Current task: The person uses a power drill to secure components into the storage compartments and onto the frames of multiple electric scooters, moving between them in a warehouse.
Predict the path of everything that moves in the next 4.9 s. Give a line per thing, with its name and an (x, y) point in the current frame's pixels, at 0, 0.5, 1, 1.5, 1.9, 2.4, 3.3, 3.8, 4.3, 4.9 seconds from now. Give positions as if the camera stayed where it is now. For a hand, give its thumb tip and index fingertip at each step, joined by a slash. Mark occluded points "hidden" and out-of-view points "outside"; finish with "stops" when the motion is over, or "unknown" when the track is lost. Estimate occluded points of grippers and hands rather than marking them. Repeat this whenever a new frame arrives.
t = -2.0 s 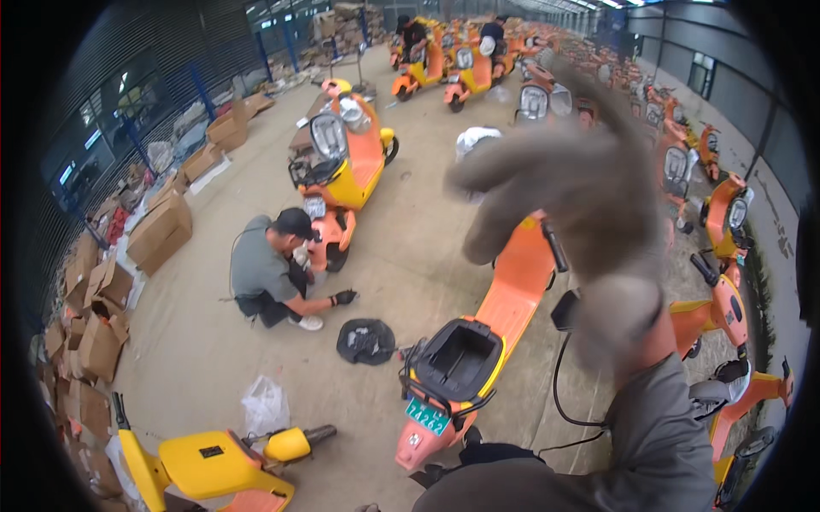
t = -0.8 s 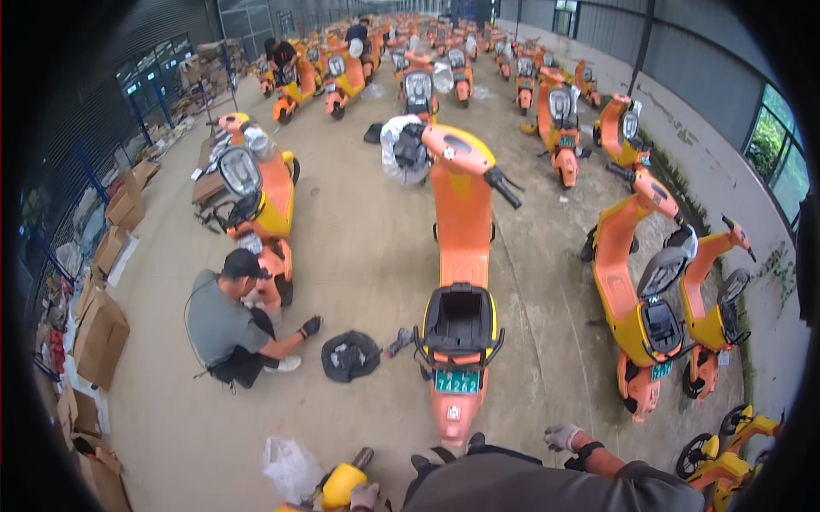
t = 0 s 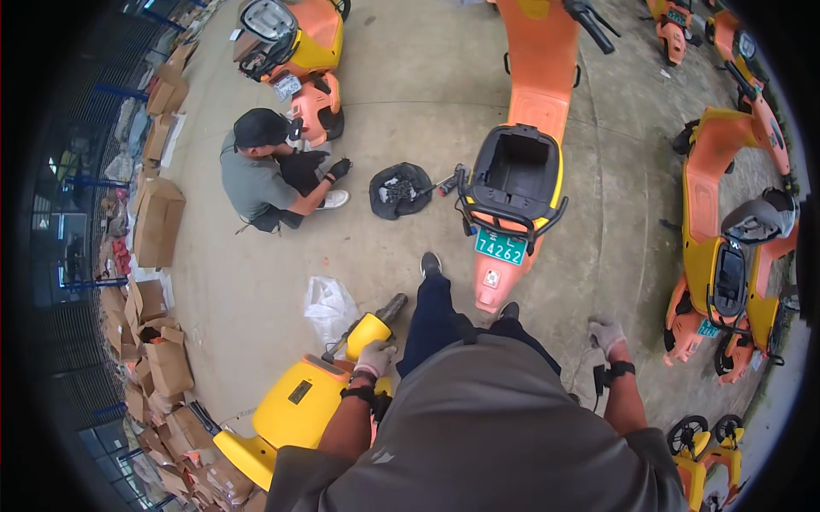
left hand: (393, 349)/(389, 350) (385, 278)/(384, 278) (353, 276)/(350, 277) (374, 280)/(371, 280) (378, 282)/(375, 280) (381, 280)/(378, 277) (370, 275)/(368, 273) (356, 276)/(353, 269) (367, 229)/(364, 224) (408, 216)/(404, 213)
right hand: (591, 324)/(587, 320) (579, 353)/(580, 346) (546, 296)/(546, 291) (551, 372)/(550, 367) (555, 367)/(556, 362) (547, 382)/(548, 377) (538, 378)/(539, 372) (530, 378)/(531, 372) (519, 388)/(518, 379) (474, 379)/(474, 386)

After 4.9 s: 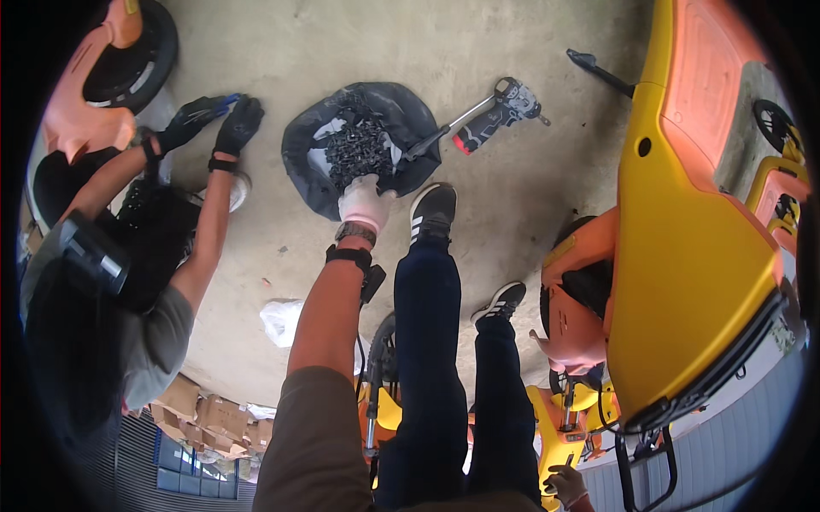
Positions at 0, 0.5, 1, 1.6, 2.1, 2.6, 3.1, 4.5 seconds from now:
grey cordless power drill: (504, 109) (504, 109) (504, 109) (504, 109) (504, 109) (504, 109) (504, 109) (531, 405)
handful of black screws: hidden hidden hidden (363, 193) (364, 227) (427, 424) (469, 443) (462, 406)
left hand: (387, 194)/(372, 180) (405, 251)/(411, 251) (366, 194)/(344, 167) (368, 196)/(365, 184) (358, 225)/(370, 219) (419, 427)/(451, 407) (473, 438)/(486, 425) (466, 399)/(476, 394)
right hand: (554, 478)/(550, 472) (548, 472)/(545, 465) (550, 464)/(545, 458) (558, 454)/(556, 447) (556, 437)/(553, 430) (543, 442)/(542, 428) (497, 367)/(498, 342) (523, 443)/(520, 410)

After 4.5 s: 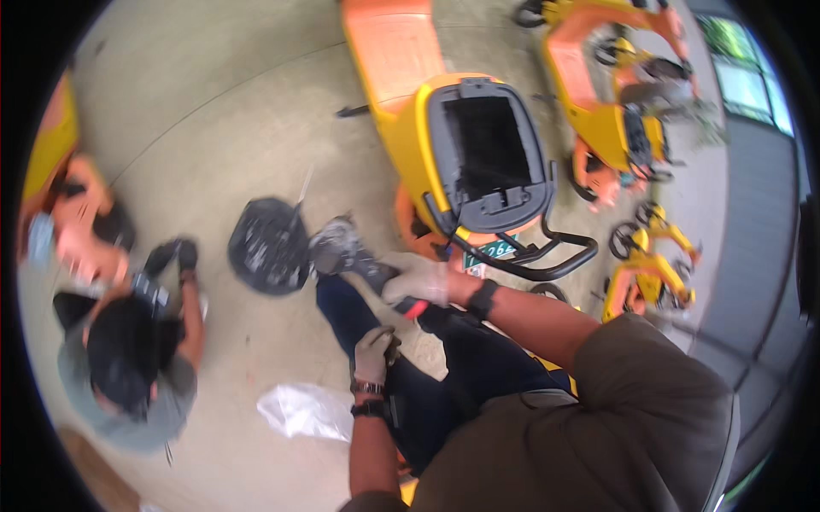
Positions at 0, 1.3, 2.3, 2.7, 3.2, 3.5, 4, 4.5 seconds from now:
grey cordless power drill: (352, 256) (487, 333) (560, 329) (518, 320) (476, 313) (473, 315) (526, 329) (570, 314)
handful of black screws: (391, 343) (350, 391) hidden hidden hidden hidden hidden hidden
left hand: (387, 334)/(394, 329) (346, 376)/(352, 368) (314, 344)/(311, 333) (288, 294)/(290, 284) (278, 268)/(279, 262) (294, 278)/(282, 272) (343, 344)/(334, 337) (361, 377)/(345, 366)
right hand: (391, 298)/(381, 284) (524, 362)/(509, 323) (587, 359)/(573, 328) (563, 350)/(549, 337) (513, 341)/(512, 337) (506, 350)/(505, 339) (538, 354)/(533, 337) (559, 328)/(556, 325)

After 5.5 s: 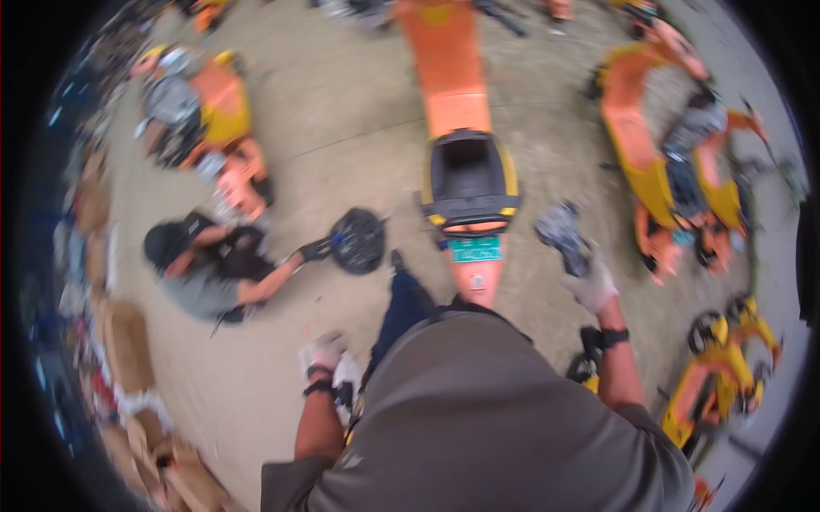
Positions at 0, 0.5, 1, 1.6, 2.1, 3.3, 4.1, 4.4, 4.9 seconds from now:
grey cordless power drill: (565, 236) (467, 238) (504, 237) (520, 231) (534, 220) (530, 232) (551, 288) (557, 305) (502, 272)
left hand: (343, 340)/(344, 336) (337, 335)/(336, 332) (343, 346)/(341, 342) (344, 344)/(341, 339) (356, 341)/(352, 337) (355, 342)/(351, 340) (367, 364)/(363, 362) (367, 361)/(365, 358) (377, 366)/(375, 366)
right hand: (566, 282)/(585, 242) (493, 281)/(501, 213) (499, 276)/(476, 245) (504, 265)/(485, 244) (529, 251)/(503, 232) (524, 254)/(509, 233) (536, 301)/(532, 289) (549, 316)/(546, 307) (518, 271)/(516, 267)

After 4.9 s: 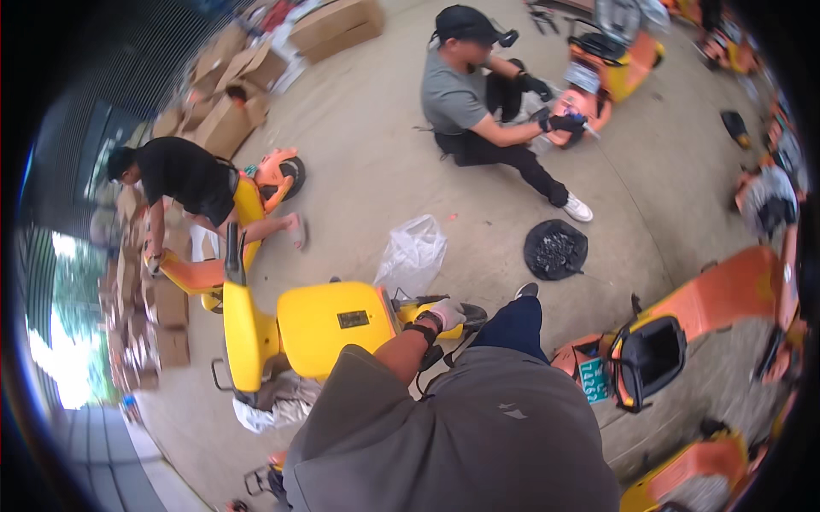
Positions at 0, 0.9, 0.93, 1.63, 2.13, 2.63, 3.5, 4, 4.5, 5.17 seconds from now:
grey cordless power drill: (590, 415) (627, 304) (627, 306) (621, 319) (615, 308) (606, 307) (621, 298) (601, 323) (602, 338) (621, 440)
left hand: (464, 320)/(459, 316) (424, 327)/(423, 329) (420, 330)/(416, 331) (436, 301)/(431, 299) (434, 296)/(431, 295) (426, 292)/(426, 292) (463, 245)/(459, 242) (417, 274)/(418, 276) (424, 232)/(426, 233) (457, 306)/(457, 301)
right hand: (593, 427)/(595, 423) (621, 316)/(618, 322) (618, 316)/(614, 322) (614, 328)/(609, 330) (608, 318)/(604, 320) (596, 317)/(594, 320) (609, 305)/(606, 306) (589, 325)/(590, 331) (586, 357)/(593, 355) (586, 463)/(613, 455)

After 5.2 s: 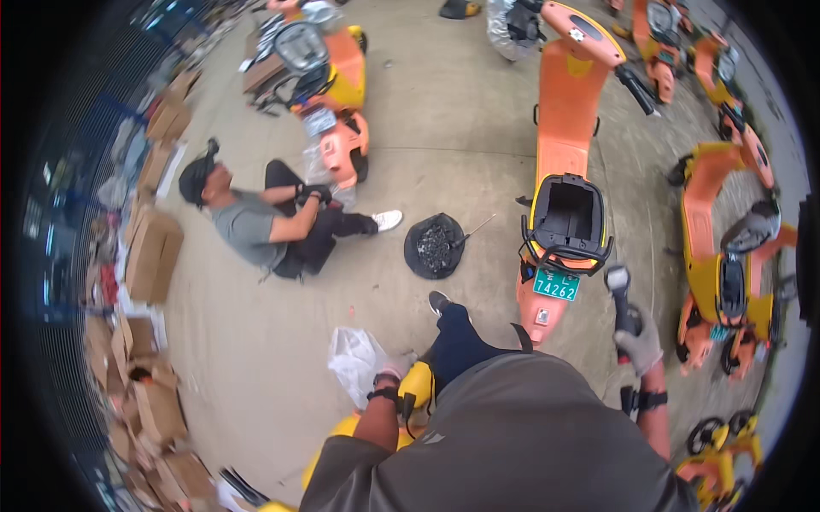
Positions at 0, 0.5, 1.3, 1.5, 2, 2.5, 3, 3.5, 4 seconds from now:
grey cordless power drill: (620, 292) (612, 376) (627, 368) (638, 335) (643, 258) (634, 232) (642, 315) (656, 363) (649, 377)
left hand: (413, 358)/(411, 354) (450, 393)/(443, 389) (461, 349)/(456, 346) (488, 338)/(480, 334) (578, 358)/(565, 362) (611, 371)/(604, 373) (640, 401)/(633, 396) (652, 395)/(624, 384) (662, 376)/(638, 384)
right hand: (618, 338)/(630, 305) (610, 388)/(608, 386) (625, 385)/(628, 381) (638, 351)/(639, 349) (653, 269)/(650, 265) (654, 238)/(640, 225) (667, 295)/(646, 304) (671, 314)/(661, 330) (610, 104)/(601, 79)

